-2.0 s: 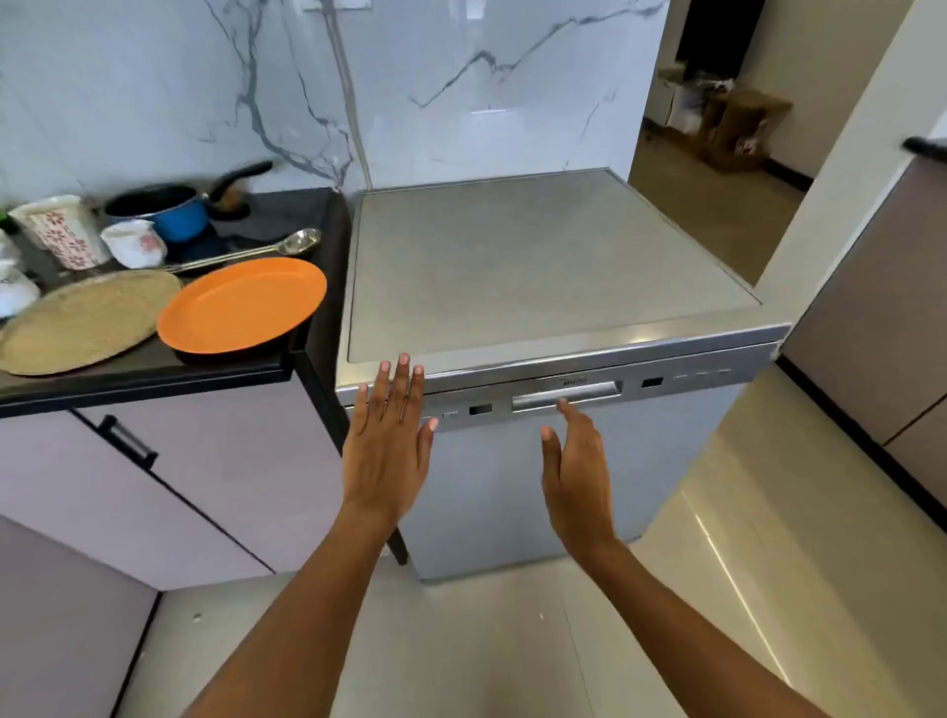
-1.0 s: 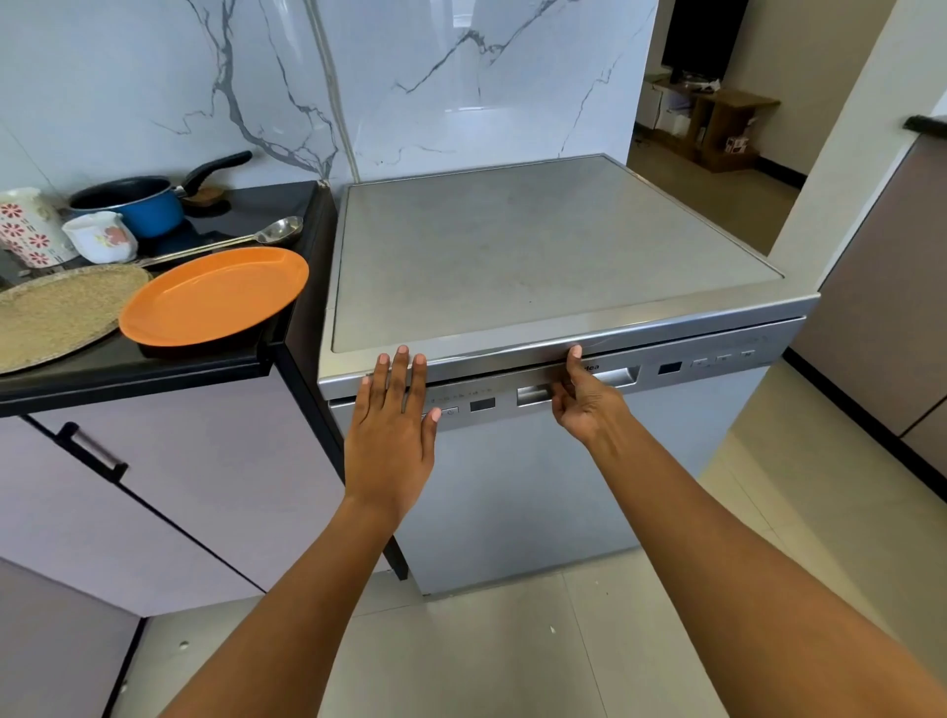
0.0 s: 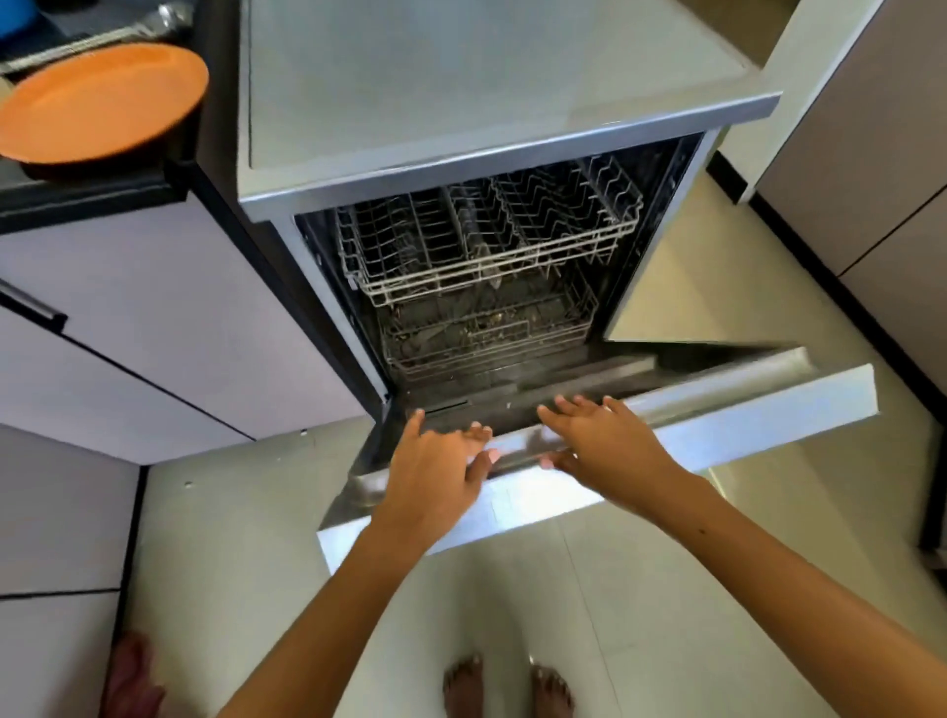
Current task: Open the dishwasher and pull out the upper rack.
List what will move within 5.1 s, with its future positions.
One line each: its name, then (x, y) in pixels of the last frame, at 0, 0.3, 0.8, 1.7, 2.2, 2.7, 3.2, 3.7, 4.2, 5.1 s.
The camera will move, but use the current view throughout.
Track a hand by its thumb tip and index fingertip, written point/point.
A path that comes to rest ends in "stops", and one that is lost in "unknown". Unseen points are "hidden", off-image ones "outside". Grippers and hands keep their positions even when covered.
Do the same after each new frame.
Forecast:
dishwasher door: (577, 429) (578, 487) (562, 514) (552, 538) stops
upper wire dishwasher rack: (488, 229) (488, 229) (488, 229) (488, 229) (488, 229) (447, 218) (479, 274) (517, 348) (531, 368) (534, 367)
left hand: (494, 448)/(489, 436) (535, 591)/(528, 551) (550, 698)/(537, 646) (488, 422)/(478, 418) (421, 310)/(412, 274) (408, 287)/(421, 274) (428, 374)/(448, 369) (476, 541)/(489, 518) (463, 548)/(480, 541) (490, 564)/(493, 531)
right hand: (537, 449)/(532, 389) (600, 673)/(587, 583) outside/(579, 630) (560, 467)/(554, 437) (463, 278)/(458, 231) (472, 278)/(461, 271) (512, 367)/(496, 367) (535, 469)/(522, 461) (553, 507)/(539, 506) (558, 535)/(543, 531)

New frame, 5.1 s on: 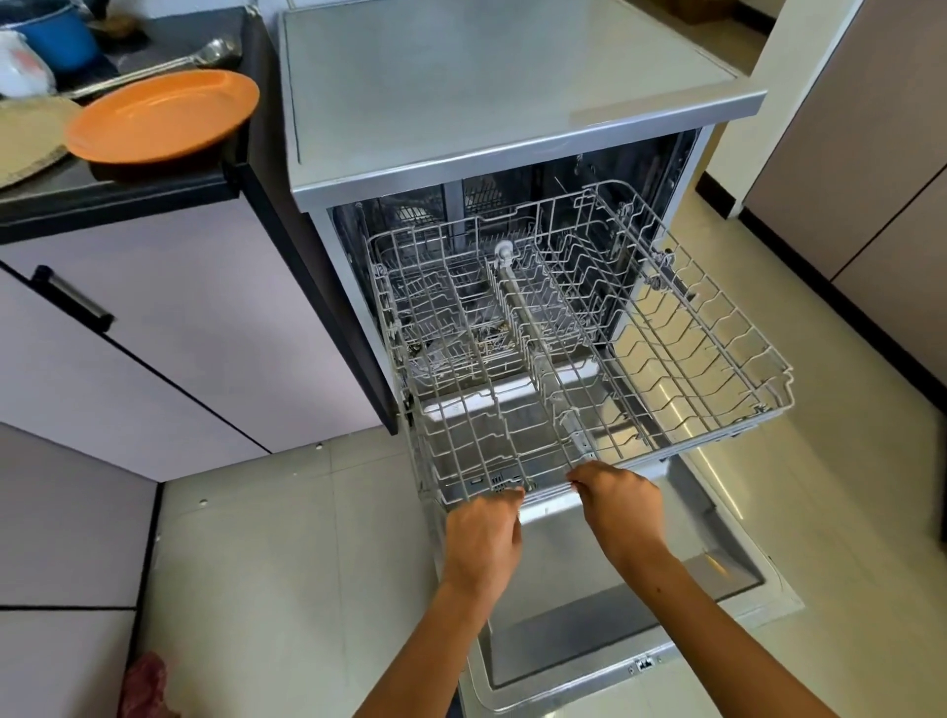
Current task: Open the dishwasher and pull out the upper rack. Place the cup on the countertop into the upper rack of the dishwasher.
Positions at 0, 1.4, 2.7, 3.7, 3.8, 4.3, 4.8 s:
upper wire dishwasher rack: (555, 348) (551, 372) stops
small white patterned cup: hidden outside outside (369, 253) (425, 299) (436, 318) (412, 290)
left hand: (527, 527)/(528, 496) outside outside (351, 239)/(387, 213) (375, 286)/(402, 272) (390, 334)/(409, 318) (395, 344)/(402, 306)
right hand: (589, 502)/(574, 499) outside outside (344, 305)/(419, 253) (393, 327)/(463, 295) (419, 341)/(450, 305) (422, 306)/(414, 271)

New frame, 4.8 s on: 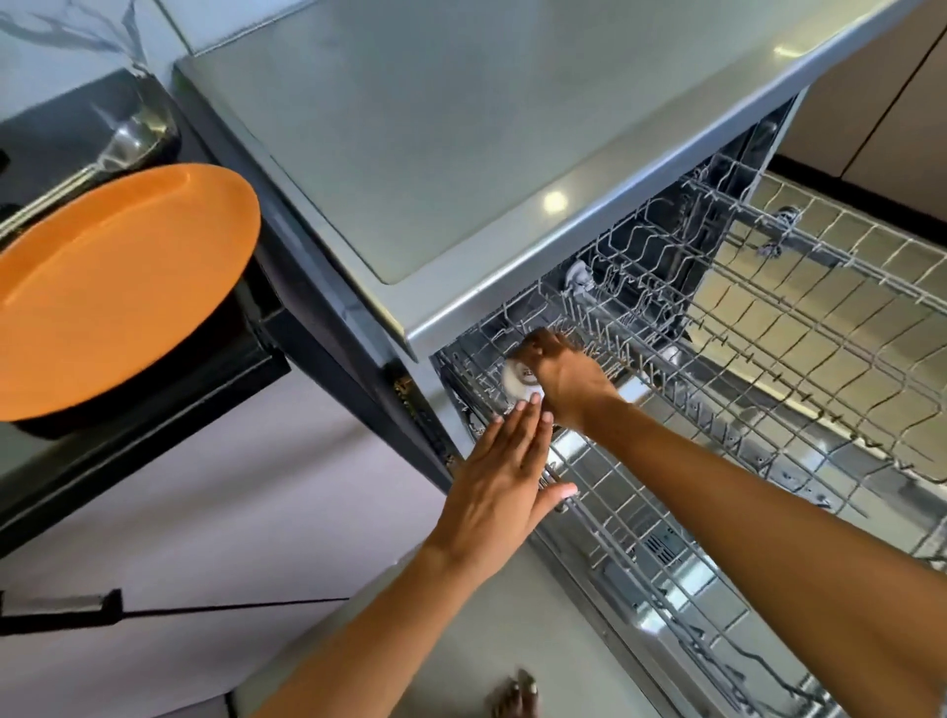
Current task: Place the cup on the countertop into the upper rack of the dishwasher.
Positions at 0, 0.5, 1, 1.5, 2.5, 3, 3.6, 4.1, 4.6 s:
small white patterned cup: (522, 376) (509, 379) (494, 361) stops
right hand: (540, 392)/(509, 349) (550, 429)/(522, 391) (527, 407)/(498, 359) (587, 402)/(552, 365) unknown

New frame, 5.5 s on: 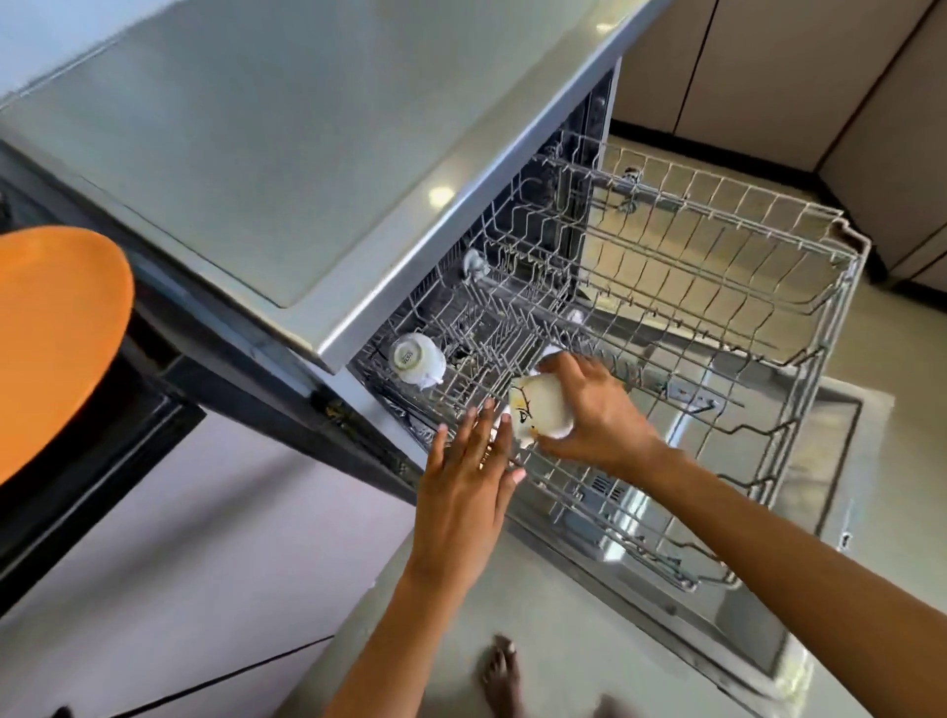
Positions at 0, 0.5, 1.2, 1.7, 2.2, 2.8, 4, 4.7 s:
small white patterned cup: (540, 407) (485, 405) (465, 394) (471, 397) stops
white cup with dark floral print: outside outside outside outside outside outside hidden (734, 417)
left hand: (518, 464)/(504, 416) (515, 474)/(488, 423) (505, 465)/(492, 418) (505, 464)/(492, 419) (408, 471)/(397, 427) unknown
right hand: (534, 442)/(539, 368) (506, 405)/(452, 383) (488, 408)/(459, 384) (494, 415)/(461, 381) (490, 417)/(466, 387) unknown

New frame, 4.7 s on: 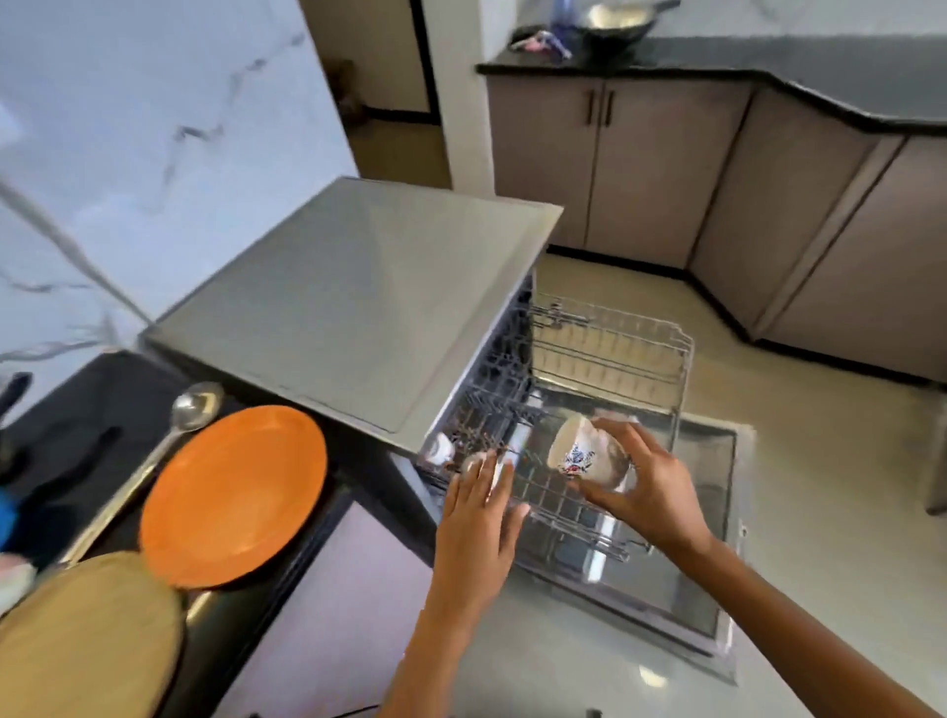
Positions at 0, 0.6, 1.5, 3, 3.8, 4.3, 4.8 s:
white cup with dark floral print: (587, 452) (525, 483) (515, 489) hidden hidden (523, 491) (523, 491)
white cup with orange markings: hidden hidden hidden outside outside (158, 554) (627, 483)
left hand: (527, 495)/(517, 465) (515, 526)/(511, 503) (499, 525)/(499, 497) outside outside (188, 539)/(184, 476) (551, 528)/(554, 487)
right hand: (571, 486)/(590, 424) (534, 484)/(507, 462) (534, 493)/(523, 476) outside outside (213, 587)/(219, 495) (628, 522)/(636, 467)

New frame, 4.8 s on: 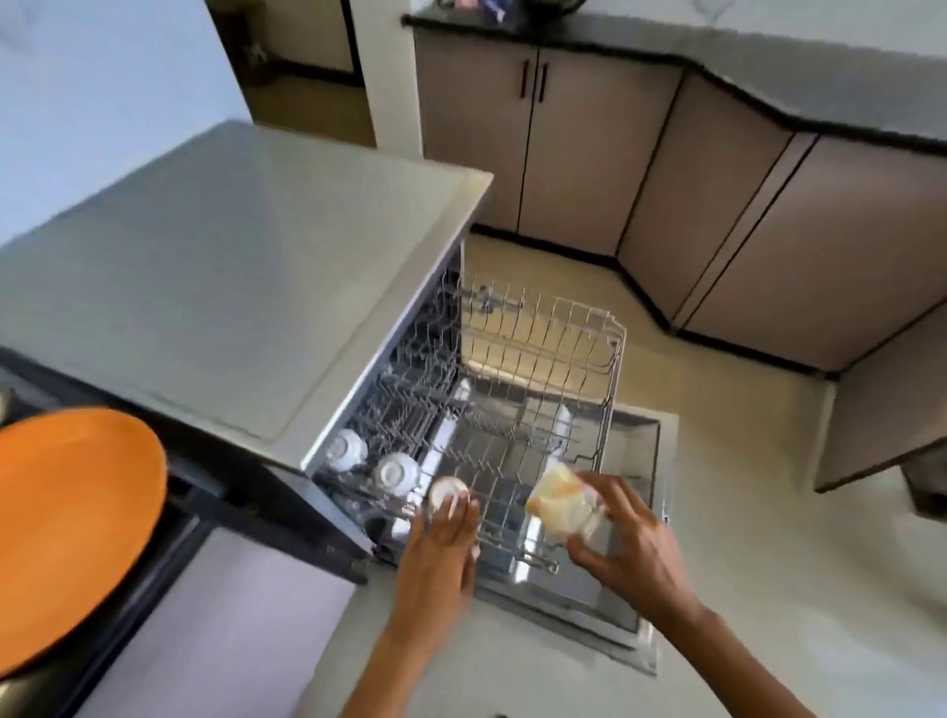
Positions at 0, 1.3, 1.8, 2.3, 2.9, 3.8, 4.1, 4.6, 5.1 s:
white cup with orange markings: (564, 502) (494, 514) hidden hidden hidden hidden (501, 519) stops
white cup with pink flower: outside outside outside outside outside (314, 531) (536, 473) (539, 517) (533, 527)
left hand: (474, 547)/(480, 498) (466, 549)/(464, 510) (334, 542)/(319, 498) outside outside (294, 576)/(312, 519) (501, 538)/(497, 508) (525, 576)/(516, 538) (522, 580)/(515, 540)
right hand: (563, 543)/(573, 476) (488, 519)/(489, 494) (417, 496)/(412, 495) outside outside (302, 605)/(326, 480) (532, 516)/(551, 456) (539, 533)/(535, 482) (527, 540)/(522, 501)

